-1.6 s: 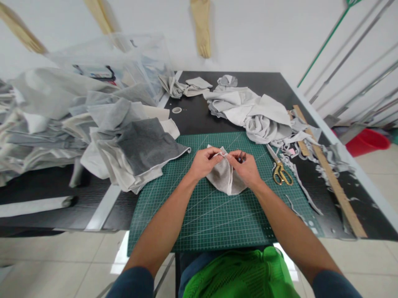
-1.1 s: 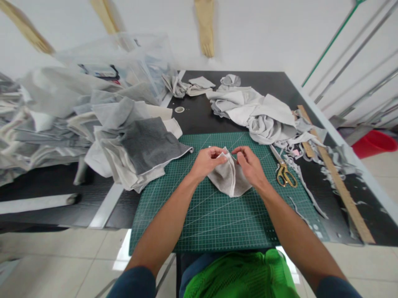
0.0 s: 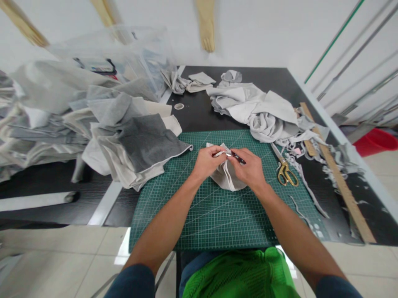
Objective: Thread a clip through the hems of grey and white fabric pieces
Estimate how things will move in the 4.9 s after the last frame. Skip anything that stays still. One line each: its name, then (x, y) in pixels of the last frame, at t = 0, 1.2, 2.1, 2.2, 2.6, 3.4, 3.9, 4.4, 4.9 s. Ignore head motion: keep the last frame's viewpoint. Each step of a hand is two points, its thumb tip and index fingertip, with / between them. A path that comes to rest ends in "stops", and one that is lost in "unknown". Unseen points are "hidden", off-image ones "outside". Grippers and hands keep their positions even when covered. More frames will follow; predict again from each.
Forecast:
light grey hemmed fabric piece: (227, 172) (229, 174) (228, 174) (229, 175) (228, 175) (230, 173) (228, 173) (229, 168) (213, 163)
small black thread snips: (237, 157) (241, 154) (236, 159) (237, 160) (236, 160) (245, 151) (240, 157) (247, 155) (236, 166)
left hand: (226, 156)/(228, 154) (229, 157)/(227, 154) (227, 158)/(227, 155) (226, 158)/(228, 155) (226, 158)/(227, 155) (228, 156)/(226, 153) (229, 155)/(229, 152) (222, 150)/(220, 149) (196, 139)/(195, 139)
right hand: (230, 158)/(228, 152) (235, 153)/(233, 152) (231, 160)/(227, 155) (231, 160)/(227, 155) (230, 160)/(227, 156) (239, 152)/(237, 149) (232, 156)/(231, 154) (234, 155)/(235, 153) (226, 173)/(226, 169)

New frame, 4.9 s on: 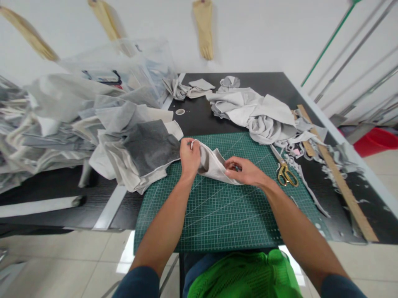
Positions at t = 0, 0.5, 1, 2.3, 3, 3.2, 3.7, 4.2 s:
light grey hemmed fabric piece: (213, 165) (214, 160) (217, 164) (217, 172) stops
small black thread snips: (236, 167) (242, 160) (241, 159) (241, 156) (238, 156) (237, 158) stops
left hand: (197, 142)/(196, 143) (194, 147)/(192, 138) (220, 158)/(222, 157) (230, 162)/(226, 158) (224, 155)/(224, 153) (224, 155)/(224, 153) (226, 159)/(225, 157) (225, 159)/(227, 158)
right hand: (226, 175)/(227, 170) (231, 164)/(232, 165) (230, 165)/(230, 161) (231, 159)/(231, 154) (232, 159)/(231, 149) (230, 161)/(229, 154) (230, 161)/(228, 156) (229, 162)/(226, 157)

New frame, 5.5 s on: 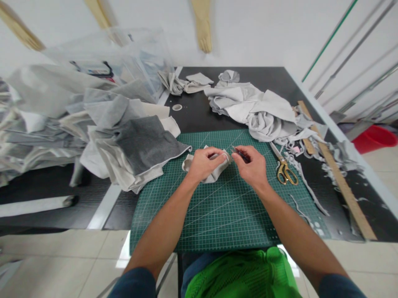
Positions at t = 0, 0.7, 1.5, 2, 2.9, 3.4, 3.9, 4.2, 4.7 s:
light grey hemmed fabric piece: (215, 171) (216, 170) (217, 171) (217, 171) (216, 169) (220, 168) (219, 159) (219, 157) (215, 158)
small black thread snips: (241, 154) (238, 155) (237, 157) (237, 157) (237, 158) (250, 157) (254, 148) (243, 153) (242, 148)
left hand: (226, 157)/(225, 156) (225, 157)/(228, 157) (228, 158)/(226, 161) (228, 158)/(226, 160) (226, 154)/(221, 146) (201, 140)/(196, 137) (202, 142)/(199, 137) (214, 160)/(214, 152) (200, 147)/(207, 140)
right hand: (233, 155)/(233, 151) (233, 156)/(230, 152) (231, 157)/(228, 155) (231, 156)/(227, 154) (225, 163)/(228, 151) (235, 162)/(235, 163) (246, 145)/(248, 137) (233, 159)/(234, 148) (236, 147)/(239, 142)

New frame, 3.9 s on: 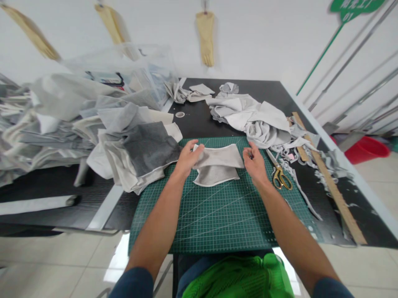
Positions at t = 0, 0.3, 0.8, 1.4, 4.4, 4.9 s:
light grey hemmed fabric piece: (218, 163) (218, 161) (215, 161) (150, 162) (144, 166) (144, 166)
small black thread snips: (251, 153) (240, 158) (239, 154) (178, 159) (248, 150) (237, 157)
left hand: (203, 147)/(200, 143) (213, 164)/(214, 157) (201, 151)/(208, 145) (142, 167)/(138, 153) (230, 166)/(234, 163) (216, 134)/(217, 135)
right hand: (243, 151)/(246, 144) (232, 163)/(232, 153) (234, 152)/(237, 148) (179, 164)/(174, 158) (241, 151)/(241, 151) (233, 156)/(230, 153)

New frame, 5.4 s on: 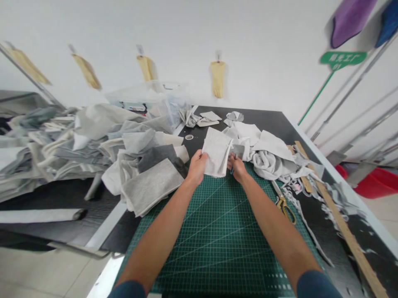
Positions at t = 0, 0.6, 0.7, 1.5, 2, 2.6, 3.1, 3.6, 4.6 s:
small black thread snips: (232, 168) (247, 177) (247, 176) (266, 181) (238, 186) (241, 187) (256, 181) (243, 186) (242, 187)
off-white hemmed fabric piece: (217, 152) (226, 184) (228, 187) (226, 183) (220, 185) (230, 197) (229, 194) (229, 200) (229, 203)
grey rectangular fabric piece: (237, 151) (225, 159) stops
left hand: (208, 156)/(208, 157) (218, 191)/(223, 183) (219, 194)/(224, 185) (216, 182)/(223, 175) (216, 176)/(221, 178) (230, 192)/(227, 176) (221, 181)/(220, 177) (225, 186)/(219, 183) (232, 190)/(229, 183)
right hand: (229, 155)/(227, 156) (239, 174)/(242, 173) (238, 174)/(243, 174) (263, 181)/(260, 174) (227, 191)/(225, 182) (230, 190)/(230, 182) (250, 184)/(252, 175) (232, 184)/(232, 186) (231, 185)/(229, 185)

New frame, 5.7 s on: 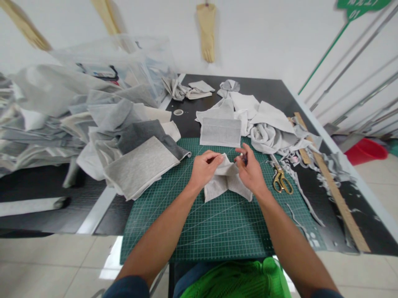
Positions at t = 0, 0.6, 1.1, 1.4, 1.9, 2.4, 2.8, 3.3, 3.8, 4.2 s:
small black thread snips: (244, 157) (238, 162) (236, 163) (236, 164) (237, 164) (235, 165) (235, 165) (245, 160) (251, 160) (250, 161)
left hand: (224, 157)/(225, 159) (220, 155)/(221, 160) (226, 160)/(227, 165) (227, 161)/(227, 163) (221, 159)/(224, 159) (223, 161)/(226, 160) (224, 160)/(225, 160) (222, 162)/(226, 159) (227, 164)/(223, 158) (227, 165)/(221, 158)
right hand: (237, 159)/(241, 144) (232, 163)/(229, 151) (231, 164)/(227, 156) (232, 163)/(226, 158) (232, 164)/(228, 158) (229, 164)/(225, 159) (230, 164)/(225, 161) (235, 160)/(235, 154) (241, 156)/(240, 164) (238, 156)/(237, 163)

